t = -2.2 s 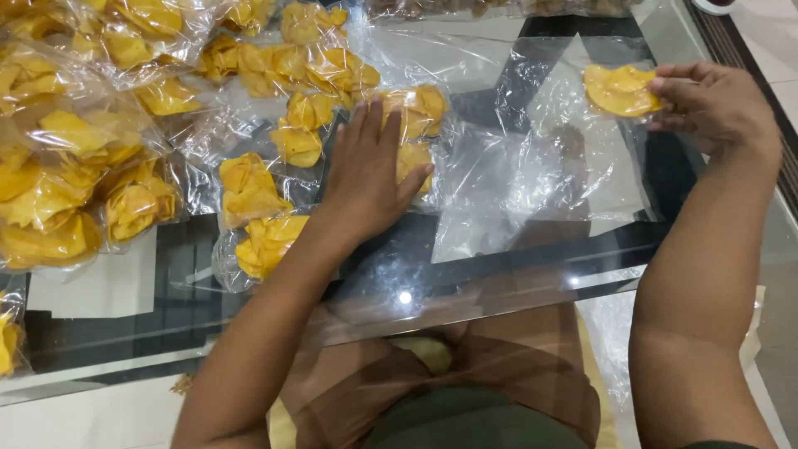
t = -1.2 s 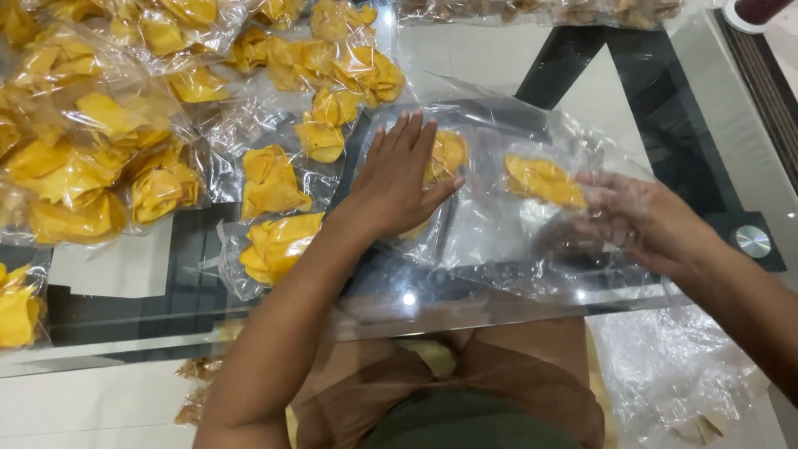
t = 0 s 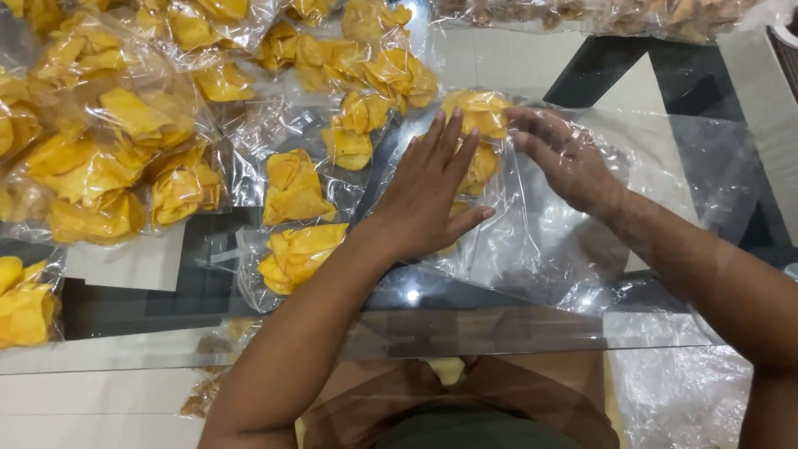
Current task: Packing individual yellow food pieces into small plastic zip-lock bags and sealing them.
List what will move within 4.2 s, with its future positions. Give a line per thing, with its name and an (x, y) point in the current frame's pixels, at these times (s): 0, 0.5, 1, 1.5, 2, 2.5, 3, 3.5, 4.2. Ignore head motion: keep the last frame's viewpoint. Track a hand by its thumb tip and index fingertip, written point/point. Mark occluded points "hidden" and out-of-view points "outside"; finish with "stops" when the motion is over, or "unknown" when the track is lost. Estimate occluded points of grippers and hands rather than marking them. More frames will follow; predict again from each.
small packet of yellow slices: (478, 115) (477, 111) (476, 108) (459, 98) stops
small packet of yellow slices: (299, 256) (299, 256) (299, 256) (299, 256) (299, 256) (299, 256) (299, 256) (299, 256) (313, 268)
large clear zip-lock bag: (574, 206) (577, 200) (570, 198) (570, 195) (560, 188) (558, 190) (564, 176) stops
left hand: (490, 212)/(477, 130) (495, 210)/(463, 116) (490, 211)/(466, 115) (498, 206)/(469, 116) (497, 199)/(465, 116) (498, 201)/(468, 122) (500, 165)/(455, 91) (313, 81)/(306, 85) (226, 62)/(254, 63)
right hand: (518, 137)/(504, 117) (513, 153)/(510, 114) (512, 141)/(522, 139) (502, 181)/(488, 123) (500, 181)/(488, 113) (510, 185)/(494, 113) (675, 111)/(676, 108) (627, 130)/(646, 88) (334, 300)/(317, 237)

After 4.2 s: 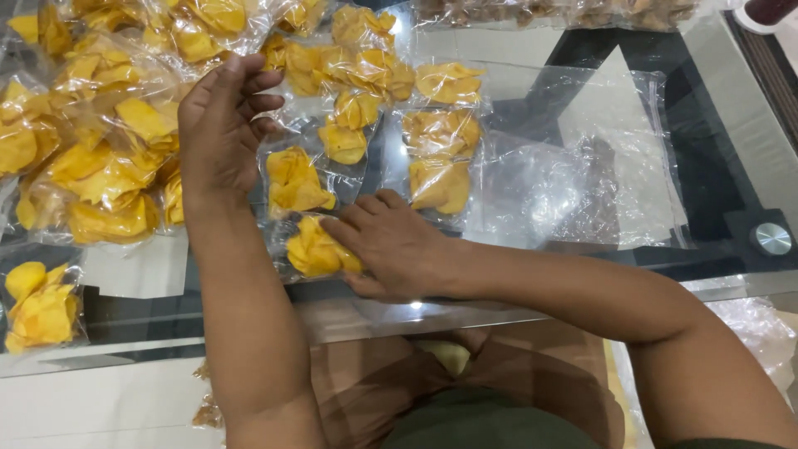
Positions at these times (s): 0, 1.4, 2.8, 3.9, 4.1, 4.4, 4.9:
small packet of yellow slices: (322, 247) (486, 191) (463, 97) (451, 98) stops
left hand: (236, 61)/(259, 63) (464, 147)/(461, 146) (465, 170)/(460, 147) (446, 145)/(448, 136) (446, 139)/(446, 131) (444, 140)/(441, 132) (441, 142)/(434, 136)
right hand: (341, 279)/(323, 222) (487, 133)/(484, 129) (469, 154)/(470, 140) (489, 132)/(487, 131) (492, 127)/(490, 124) (488, 132)/(493, 123) (492, 134)/(480, 129)

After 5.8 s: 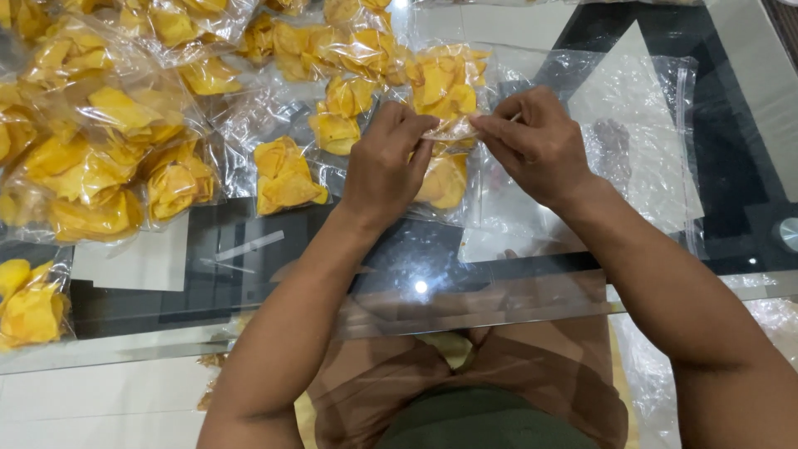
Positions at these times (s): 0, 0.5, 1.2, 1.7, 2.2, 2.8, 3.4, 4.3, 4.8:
small packet of yellow slices: (448, 92) (443, 94) (447, 105) (455, 119) (453, 122) (513, 72) (775, 34) (654, 171) (550, 174)
left hand: (426, 135)/(433, 120) (432, 131)/(431, 127) (430, 124)/(417, 124) (446, 137)/(450, 119) (452, 140)/(448, 125) (396, 105)/(391, 88) (383, 132)/(373, 123) (385, 126)/(374, 123) (395, 137)/(378, 125)
right hand: (483, 121)/(476, 115) (481, 126)/(481, 116) (486, 116)/(481, 107) (501, 113)/(493, 107) (474, 153)/(486, 119) (550, 80)/(565, 72) outside (706, 172)/(697, 178) (601, 178)/(596, 182)

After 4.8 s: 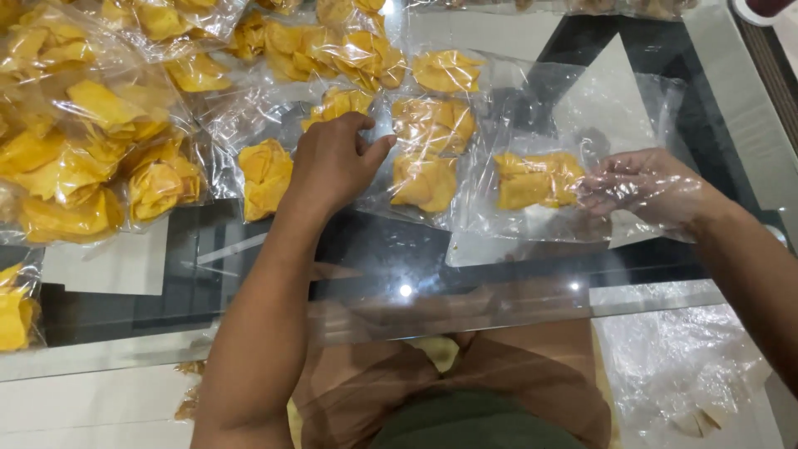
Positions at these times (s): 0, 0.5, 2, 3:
small packet of yellow slices: (539, 180) (496, 222) (455, 223) (476, 183)
large clear zip-lock bag: (536, 147) (538, 167) (522, 199) (525, 142)
small packet of yellow slices: (423, 181) (409, 186) (351, 175) (404, 170)
left hand: (390, 139)/(372, 127) (407, 144)/(373, 119) (477, 207)/(467, 149) (360, 101)/(299, 84)
right hand: (589, 184)/(584, 188) (547, 225)/(541, 242) (601, 216)/(561, 250) (612, 87)/(645, 37)

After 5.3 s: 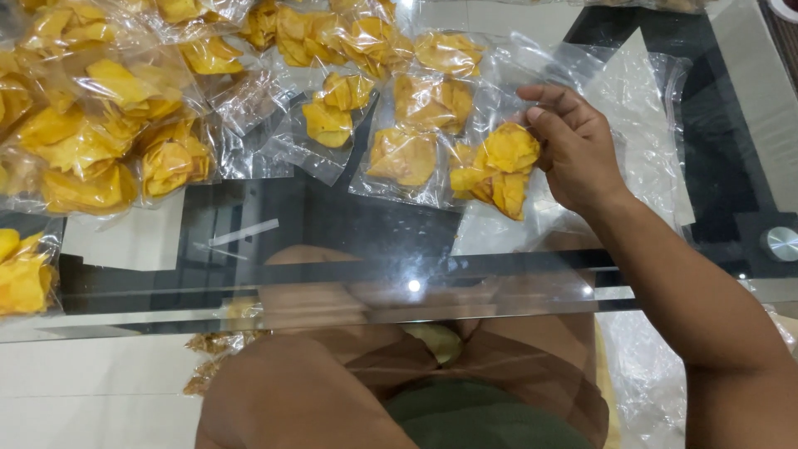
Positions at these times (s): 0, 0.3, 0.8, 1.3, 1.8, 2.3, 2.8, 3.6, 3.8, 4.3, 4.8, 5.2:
small packet of yellow slices: (510, 160) (510, 163) (496, 154) (473, 172) (467, 186) (468, 196) (468, 197) (463, 199) (463, 201) (469, 198) (471, 189) (471, 183)
right hand: (532, 111)/(522, 93) (534, 113)/(531, 95) (512, 100)/(506, 97) (489, 114)/(489, 103) (494, 109)/(493, 102) (501, 111)/(494, 90) (513, 116)/(500, 104) (496, 132)/(488, 103) (496, 134)/(490, 106) (499, 133)/(493, 111) (504, 127)/(498, 111) (508, 122)/(498, 113)

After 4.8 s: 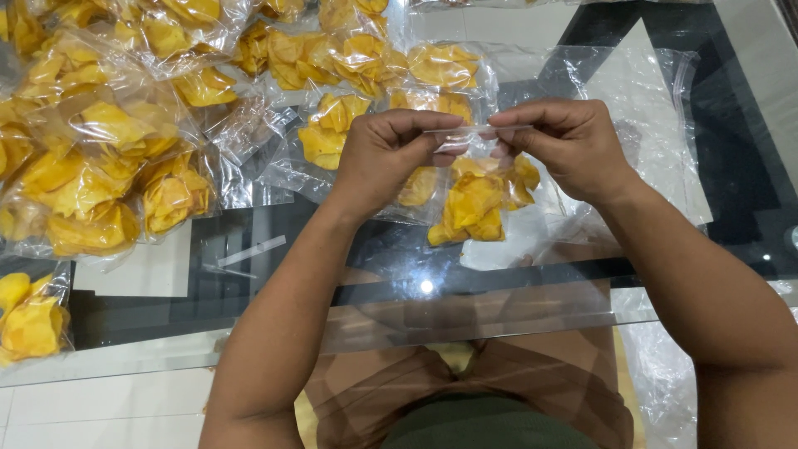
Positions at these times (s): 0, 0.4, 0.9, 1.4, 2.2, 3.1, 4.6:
small packet of yellow slices: (470, 201) (470, 195) (473, 193) (473, 190) (468, 169) (456, 142) (789, 28)
left hand: (445, 136)/(459, 117) (431, 141)/(455, 117) (447, 138)/(454, 115) (446, 137)/(449, 101) (439, 133)/(448, 108) (445, 130)/(445, 119) (383, 117)/(367, 105)
right hand: (502, 133)/(494, 118) (505, 128)/(494, 120) (509, 129)/(485, 114) (497, 140)/(488, 114) (500, 130)/(494, 116) (510, 134)/(489, 133) outside

